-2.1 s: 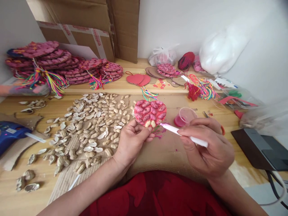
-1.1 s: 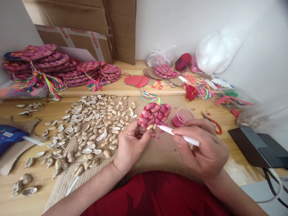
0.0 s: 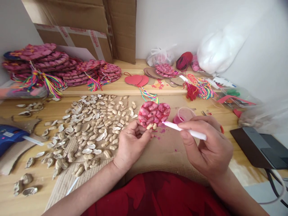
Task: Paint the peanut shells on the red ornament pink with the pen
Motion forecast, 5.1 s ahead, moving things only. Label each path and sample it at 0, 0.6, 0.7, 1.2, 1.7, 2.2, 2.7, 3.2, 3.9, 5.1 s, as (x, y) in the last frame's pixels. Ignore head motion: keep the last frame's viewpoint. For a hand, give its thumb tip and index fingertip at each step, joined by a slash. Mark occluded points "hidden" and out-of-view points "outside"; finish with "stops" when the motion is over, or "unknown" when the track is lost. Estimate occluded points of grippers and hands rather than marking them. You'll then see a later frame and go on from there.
white pen with pink tip: (184, 130) (184, 127) (185, 126) (181, 129) (181, 132) (180, 133) (184, 129) (203, 114) (196, 115) (184, 135)
right hand: (182, 132)/(181, 128) (180, 129)/(180, 123) (181, 129)/(180, 122) (177, 132)/(176, 126) (175, 136)/(175, 132) (176, 135)/(175, 132) (181, 132)/(180, 128) (201, 112)/(201, 112) (194, 113)/(196, 113) (180, 136)/(181, 131)

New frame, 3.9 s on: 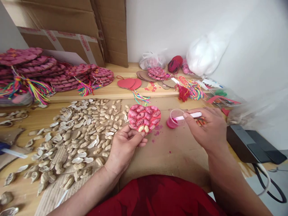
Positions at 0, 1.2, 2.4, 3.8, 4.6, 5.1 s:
white pen with pink tip: (187, 116) (175, 137) (177, 135) (175, 138) (180, 133) (175, 138)
right hand: (185, 115)/(187, 114) (172, 138)/(172, 134) (173, 138)/(174, 133) (171, 140)/(170, 136) (175, 136)/(175, 133) (173, 139)/(173, 136)

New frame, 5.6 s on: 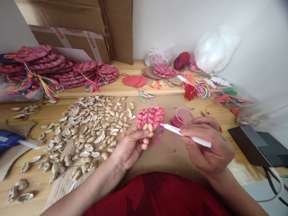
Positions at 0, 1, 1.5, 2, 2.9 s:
white pen with pink tip: (185, 134) (186, 136) (185, 136) (203, 128) (170, 64)
right hand: (181, 136)/(182, 133) (183, 137)/(183, 133) (183, 137)/(183, 133) (204, 128)/(204, 126) (168, 56)/(173, 53)

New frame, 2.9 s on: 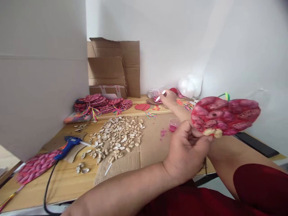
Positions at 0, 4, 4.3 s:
red heart ornament with peanut shells: (224, 116) (160, 122) (153, 124)
white pen with pink tip: (161, 96) hidden (185, 115)
left hand: (226, 137)/(208, 132) (166, 134)/(162, 132) (160, 133)/(156, 134)

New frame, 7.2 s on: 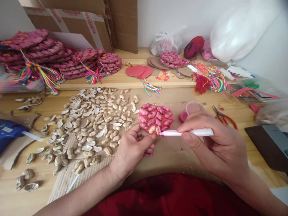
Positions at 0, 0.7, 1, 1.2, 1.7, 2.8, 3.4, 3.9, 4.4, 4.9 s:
white pen with pink tip: (186, 133) (182, 136) (183, 135) (186, 132) (186, 131) (184, 134) (177, 135) (179, 132) (176, 136) (177, 140)
left hand: (159, 133)/(153, 134) (159, 135)/(153, 135) (158, 136)/(154, 136) (156, 136)/(155, 136) (155, 136)/(155, 136) (156, 134)/(152, 129) (156, 132)/(152, 127) stops
right hand: (183, 136)/(181, 133) (177, 140)/(177, 136) (178, 138)/(178, 134) (180, 137)/(180, 133) (181, 136)/(179, 131) (179, 137)/(178, 132) (171, 138)/(171, 133) (174, 137)/(173, 132) (172, 141)/(171, 137) (172, 142)/(172, 140)

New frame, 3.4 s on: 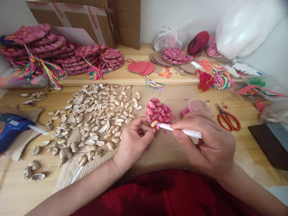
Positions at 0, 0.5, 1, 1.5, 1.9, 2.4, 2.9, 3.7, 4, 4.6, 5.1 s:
white pen with pink tip: (180, 130) (182, 127) (179, 132) (179, 136) (180, 134) (178, 135) (180, 137) (181, 134) (182, 133) (183, 129) (184, 129)
left hand: (158, 128)/(154, 123) (158, 127)/(154, 123) (158, 126)/(154, 122) (157, 126)/(153, 122) (157, 126)/(154, 122) (157, 125)/(152, 121) (156, 124)/(149, 119) (154, 124)/(148, 119) (154, 124)/(149, 120) (155, 124)/(151, 122) (156, 124)/(151, 125)
right hand: (174, 133)/(174, 128) (176, 132)/(176, 128) (174, 136)/(173, 133) (174, 138)/(174, 135) (174, 137)/(174, 133) (174, 138)/(173, 134) (174, 140)/(173, 135) (177, 136)/(176, 132) (178, 134)/(176, 130) (179, 132)/(178, 128) (181, 132)/(179, 128)

